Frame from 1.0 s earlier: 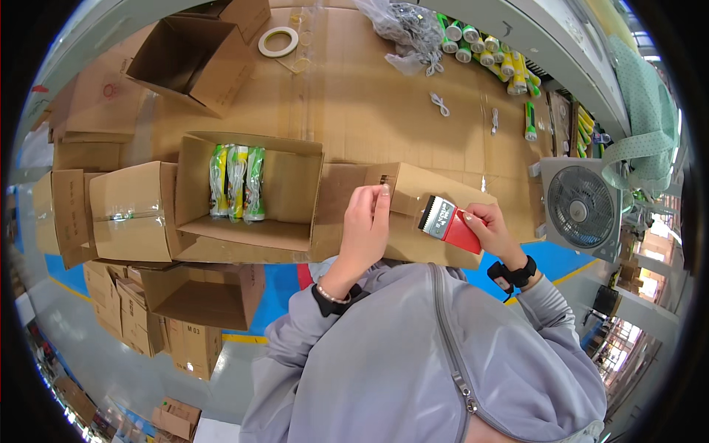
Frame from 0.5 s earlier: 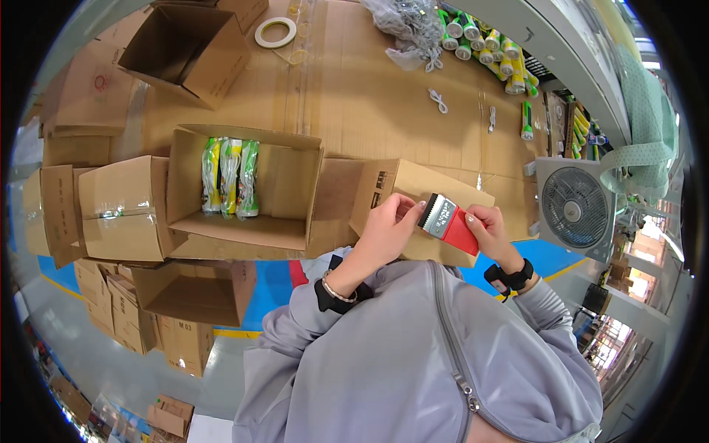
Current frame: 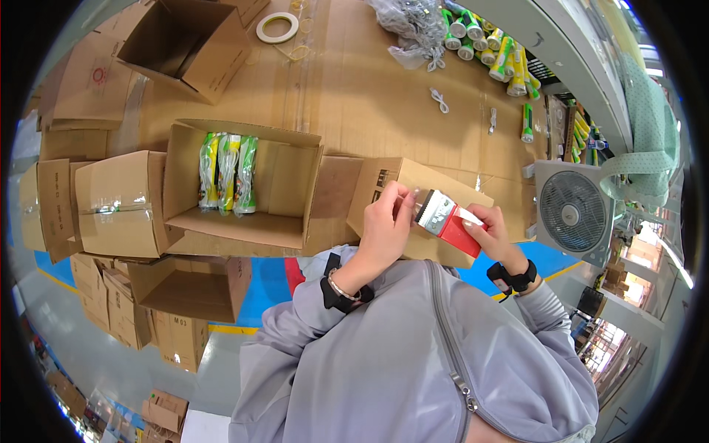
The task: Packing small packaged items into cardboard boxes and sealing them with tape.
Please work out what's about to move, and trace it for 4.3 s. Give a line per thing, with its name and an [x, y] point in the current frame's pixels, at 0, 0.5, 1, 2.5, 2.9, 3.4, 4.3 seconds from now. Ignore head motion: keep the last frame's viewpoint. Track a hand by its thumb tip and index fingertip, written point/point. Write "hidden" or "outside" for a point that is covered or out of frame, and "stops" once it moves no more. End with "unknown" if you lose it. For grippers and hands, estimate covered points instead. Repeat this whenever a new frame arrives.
red tape dispenser: [452, 224] [467, 231] [461, 233] [463, 231] [474, 232] [486, 242] [534, 253]
brown cardboard box: [421, 205] [421, 205] [428, 207] [430, 214] [431, 216] [424, 217] [417, 212]
left hand: [415, 194]/[410, 202] [385, 194]/[377, 204] [378, 187]/[370, 195] [406, 180]/[376, 173] [390, 171]/[371, 168] [375, 174]/[358, 173] [362, 172]/[347, 179]
right hand: [462, 220]/[462, 227] [471, 229]/[483, 235] [465, 230]/[474, 234] [471, 233]/[473, 232] [465, 225]/[467, 221] [475, 242]/[469, 231] [533, 255]/[528, 249]

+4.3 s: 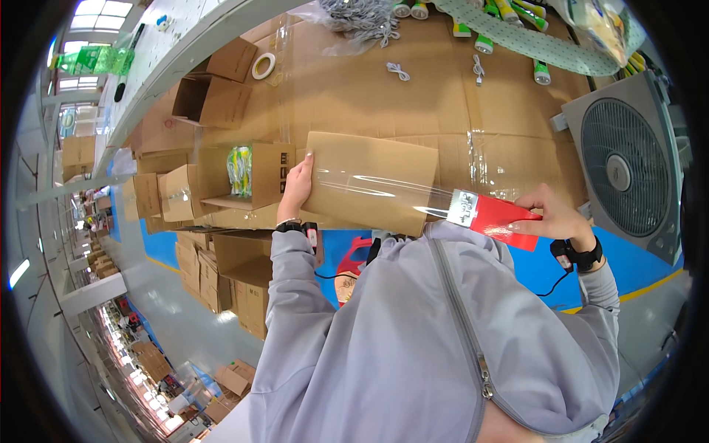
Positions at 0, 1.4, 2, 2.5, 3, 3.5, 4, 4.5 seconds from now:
red tape dispenser: [495, 218] [464, 204] [457, 198] [451, 193] [495, 136] [501, 139] stops
brown cardboard box: [368, 183] [365, 180] [364, 177] [361, 178] [364, 179] [370, 178] [366, 146] [383, 179]
left hand: [310, 155]/[316, 163] [304, 154]/[313, 159] [303, 151]/[313, 157] [302, 151]/[311, 157] [303, 150]/[311, 157] [306, 148]/[318, 160] [257, 184]/[292, 156] [334, 184]/[325, 172]
right hand: [515, 226]/[518, 219] [463, 198]/[480, 202] [447, 181]/[463, 181] [445, 180]/[448, 176] [482, 154]/[493, 150] [414, 208]/[421, 212] [455, 208]/[452, 167] [447, 175]/[443, 163]

